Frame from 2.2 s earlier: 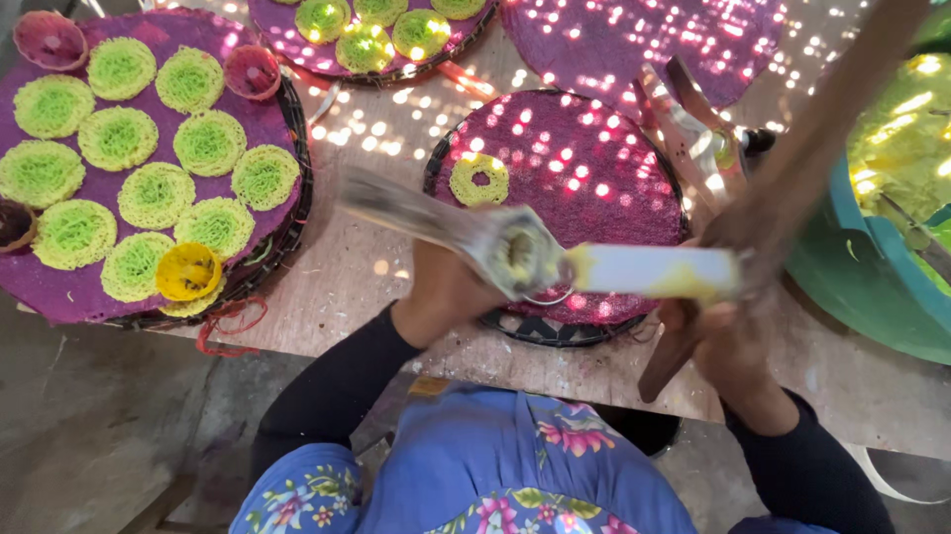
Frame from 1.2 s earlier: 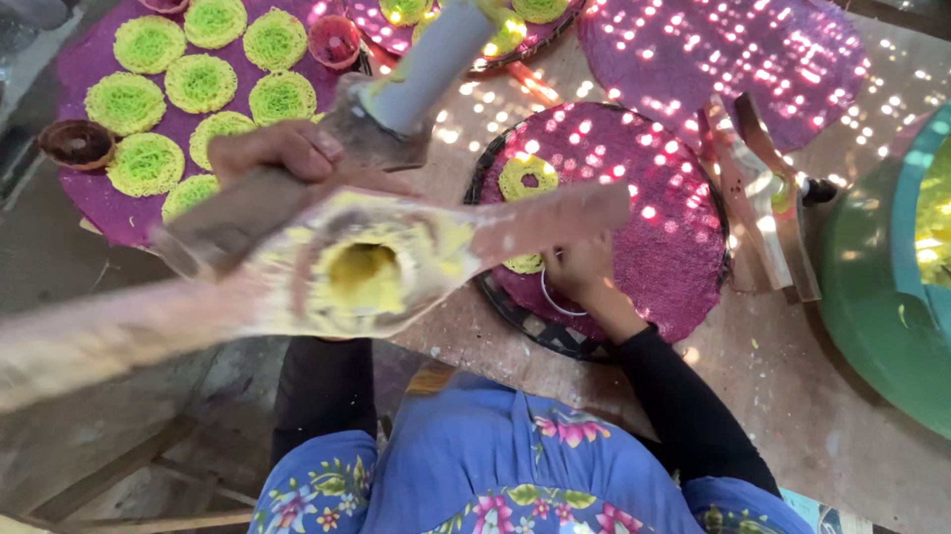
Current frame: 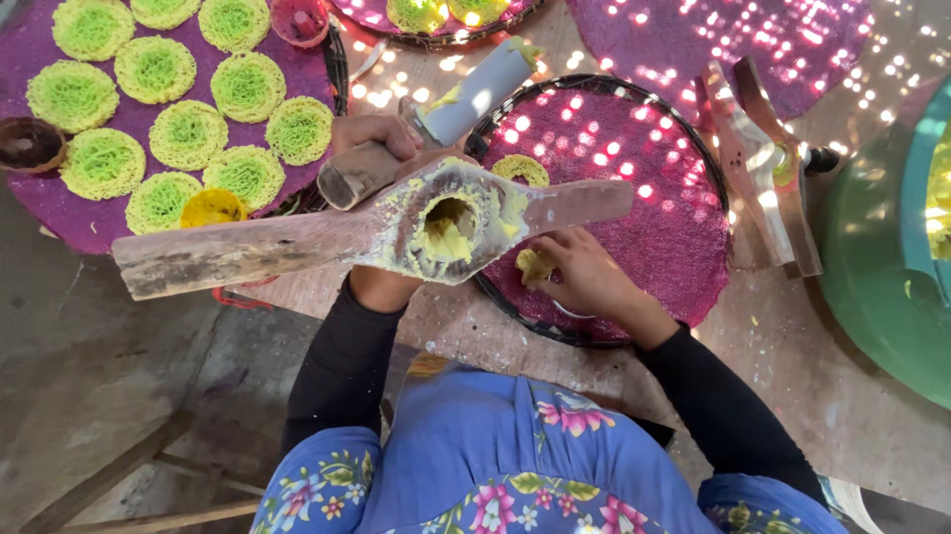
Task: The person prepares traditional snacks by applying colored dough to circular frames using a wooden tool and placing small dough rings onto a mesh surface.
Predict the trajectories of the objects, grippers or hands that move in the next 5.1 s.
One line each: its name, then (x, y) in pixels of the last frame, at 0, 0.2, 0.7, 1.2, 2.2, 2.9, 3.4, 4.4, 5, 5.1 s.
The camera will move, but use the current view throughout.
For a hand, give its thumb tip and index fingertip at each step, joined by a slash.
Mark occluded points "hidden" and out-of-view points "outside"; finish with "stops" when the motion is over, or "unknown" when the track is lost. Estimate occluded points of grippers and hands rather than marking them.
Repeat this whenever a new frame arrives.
wooden press half with brass barrel: (447, 225) (450, 226) (560, 239) (654, 244) (785, 226) (795, 238) (813, 201) (662, 165) (653, 353) (642, 374)
wooden press half with white plunger: (421, 131) (424, 133) (516, 148) (632, 158) (778, 123) (796, 135) (787, 119) (914, 391) (750, 376) (715, 382)
wooden spatula with yellow dough tip: outside outside outside outside outside outside (869, 364) outside stops
small lump of yellow dough: (535, 267) (553, 241) (730, 273) (719, 273) (799, 236) (819, 250) (815, 206) hidden hidden hidden
left hand: (484, 219)/(447, 189) (490, 223)/(451, 193) (561, 190)/(518, 161) (671, 242)/(672, 195) (804, 179)/(771, 139) (803, 240)/(813, 182) (836, 269)/(844, 214) (716, 221)/(710, 163) (661, 398)/(670, 359) (655, 412)/(667, 370)
right hand: (539, 281)/(535, 246) (552, 248)/(553, 234) (713, 289)/(755, 210) (677, 279)/(750, 251) outside (943, 409)/(948, 338) (842, 397)/(863, 378) outside/(853, 330) (702, 444)/(790, 339) (666, 440)/(742, 334)

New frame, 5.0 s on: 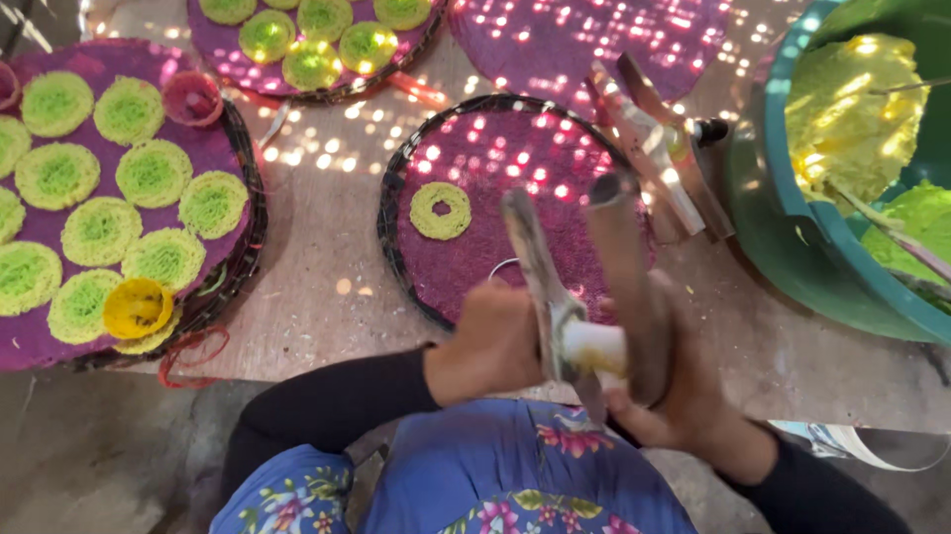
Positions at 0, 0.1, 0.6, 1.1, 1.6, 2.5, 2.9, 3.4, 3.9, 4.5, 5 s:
wooden press half with brass barrel: (559, 326) (555, 349) (341, 289) (309, 305) (499, 239) (437, 260) (426, 259) (440, 267) (424, 244) (417, 249) (409, 234)
wooden press half with white plunger: (636, 326) (611, 339) (333, 238) (292, 254) (550, 205) (465, 225) (458, 235) (474, 244) (466, 229) (454, 238) (439, 199)
white circular frame ring: (519, 285) (519, 285) (513, 296) (476, 285) (441, 274) stops
left hand: (573, 367)/(575, 329) (571, 381)/(576, 340) (394, 271)/(359, 240) (354, 288)/(325, 260) (421, 267)/(428, 180) (216, 189)/(299, 170) (248, 163)/(315, 187) (282, 169)/(328, 200) (289, 151)/(327, 185) (280, 166)/(319, 180) (452, 228)/(431, 188)
right hand: (607, 399)/(663, 286) (578, 404)/(627, 291) (524, 337)/(528, 255) (432, 299)/(446, 230) (598, 272)/(572, 291) (571, 250)/(555, 253) (540, 257)/(549, 276) (543, 267)/(570, 289) (530, 259)/(561, 263) (521, 263)/(566, 278) (517, 266)/(506, 244)

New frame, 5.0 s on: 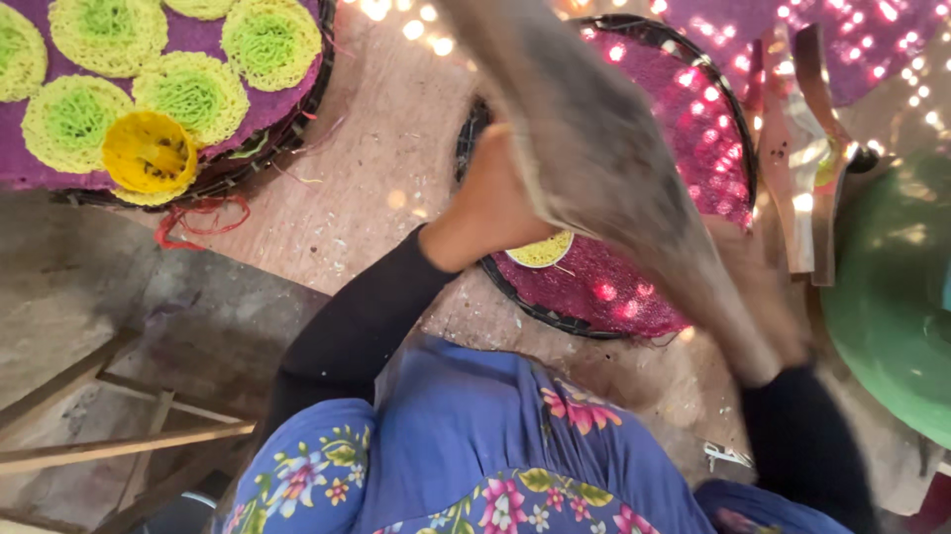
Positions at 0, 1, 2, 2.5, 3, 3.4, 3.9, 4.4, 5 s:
wooden press half with brass barrel: (547, 193) (492, 213) (707, 227) (604, 231) (545, 219) (550, 226) (559, 206) (567, 207) (605, 185)
wooden press half with white plunger: (602, 163) (523, 167) (759, 219) (657, 218) (591, 212) (592, 216) (594, 194) (618, 214) (657, 200)
left hand: (604, 205)/(597, 144) (559, 220)/(536, 174) (474, 270)/(490, 253) outside/(549, 56) (400, 23)/(458, 85) (426, 52)/(458, 102) (430, 42)/(457, 88) (558, 155)/(573, 144) (541, 221)/(553, 211)
right hand: (635, 259)/(626, 225) (681, 281)/(691, 214) (710, 321)/(680, 288) (701, 272)/(670, 294) (633, 252)/(648, 290) (638, 254)/(670, 302) (631, 243)/(657, 252) (653, 264)/(656, 249) (690, 250)/(682, 251)

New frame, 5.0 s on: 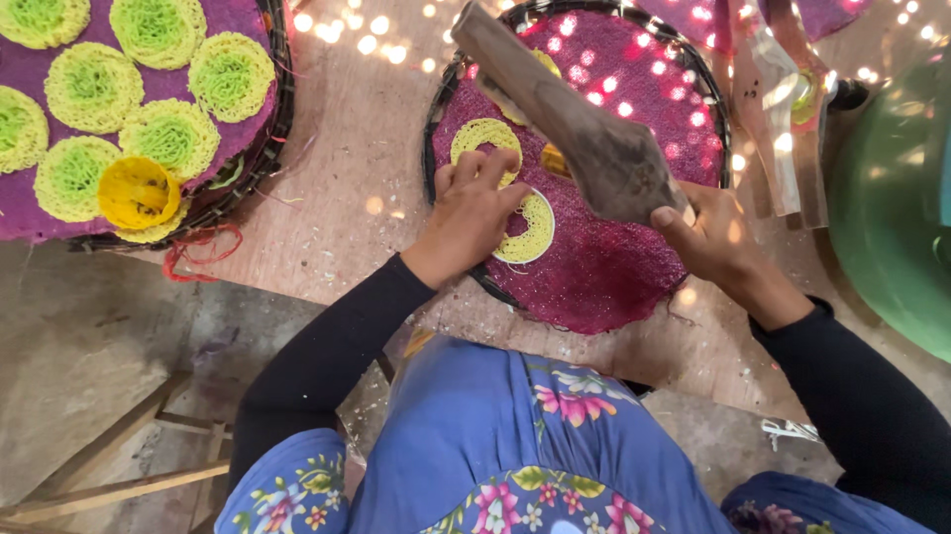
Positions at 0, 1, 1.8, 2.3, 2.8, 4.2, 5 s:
wooden press half with brass barrel: (565, 163) (589, 231) (564, 273) (615, 299) (610, 152) (590, 184) (594, 172)
wooden press half with white plunger: (618, 168) (632, 273) (947, 350) (929, 243) (762, 187) (719, 222) (723, 228)
left hand: (510, 210)/(521, 199) (617, 275)/(640, 225) (600, 299)/(605, 249) (643, 319)/(672, 273) (652, 210)/(674, 154) (641, 186)/(645, 160) (642, 163)/(654, 154)
right hand: (656, 210)/(659, 214) (730, 98)/(725, 77) (902, 276)/(947, 278) outside (764, 272)/(742, 268) (800, 294)/(798, 265) (796, 339)/(806, 298)

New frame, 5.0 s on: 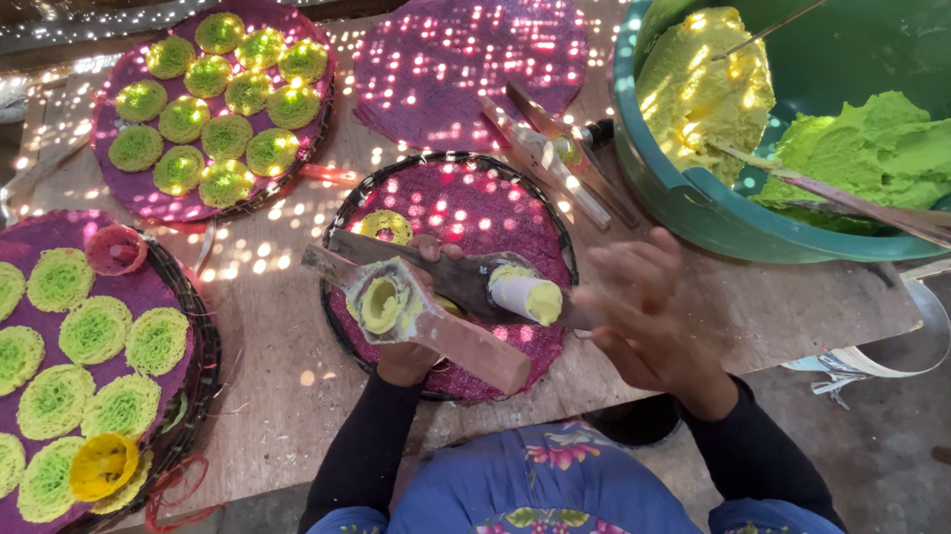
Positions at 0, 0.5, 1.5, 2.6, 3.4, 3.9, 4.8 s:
wooden press half with brass barrel: (383, 303) (394, 301) (415, 276) (455, 255) (547, 230) (517, 219) (373, 243)
wooden press half with white plunger: (499, 286) (505, 281) (436, 182) (453, 173) (499, 187) (466, 177) (504, 313)
wooden spatula with yellow dough tip: (840, 196) (840, 196) (884, 48) (826, 114) (708, 285) (636, 293) (819, 184)
left hand: (408, 280)/(423, 266) (409, 275)/(425, 244) (372, 246)/(372, 216) (428, 225)/(396, 191) (559, 210)/(510, 164) (567, 232)/(538, 191) (415, 267)/(422, 238)
right hand: (584, 337)/(564, 307) (561, 333)/(561, 284) (800, 65)/(804, 61) (739, 151)/(749, 147) (623, 265)/(603, 233) (637, 292)/(645, 270) (614, 232)/(557, 275)

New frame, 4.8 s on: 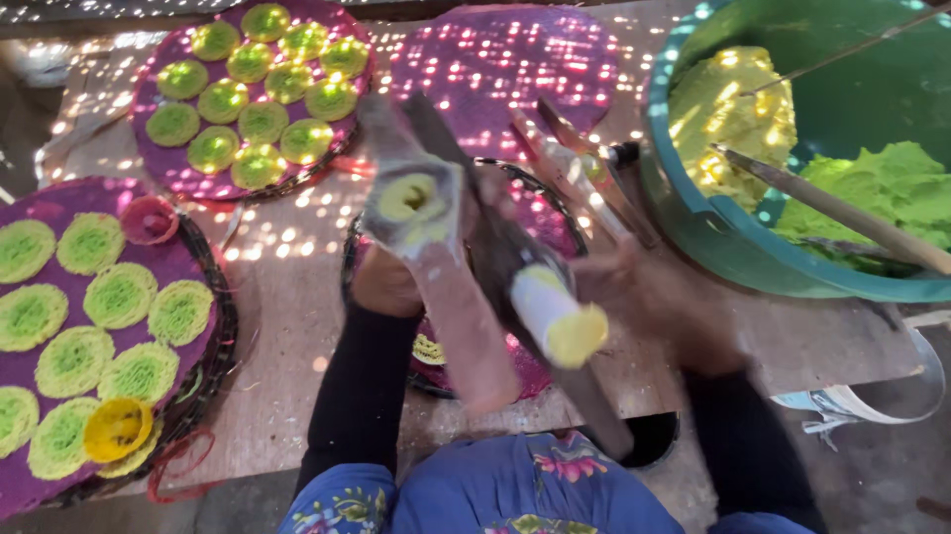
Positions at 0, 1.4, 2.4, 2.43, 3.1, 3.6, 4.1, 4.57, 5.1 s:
wooden press half with brass barrel: (412, 203) (466, 345) (443, 302) (442, 303) (405, 314) (431, 325) (433, 298) (331, 327) (339, 327)
wooden press half with white plunger: (528, 289) (519, 326) (471, 271) (468, 270) (434, 295) (460, 303) (477, 271) (373, 279) (383, 281)
left hand: (449, 232)/(457, 207) (499, 377)/(490, 323) (255, 213)/(328, 208) (255, 214)/(324, 213) (247, 238)/(295, 261) (283, 248)/(325, 264) (455, 324)/(436, 280) (386, 313)/(356, 284) (391, 317)/(363, 288)
right hand: (636, 234)/(573, 270) (535, 388)/(531, 298) (557, 285)/(548, 319) (554, 284)/(549, 321) (501, 311)/(534, 333) (531, 317)/(569, 342) (529, 328)/(506, 319) (458, 373)/(427, 316) (462, 373)/(432, 322)

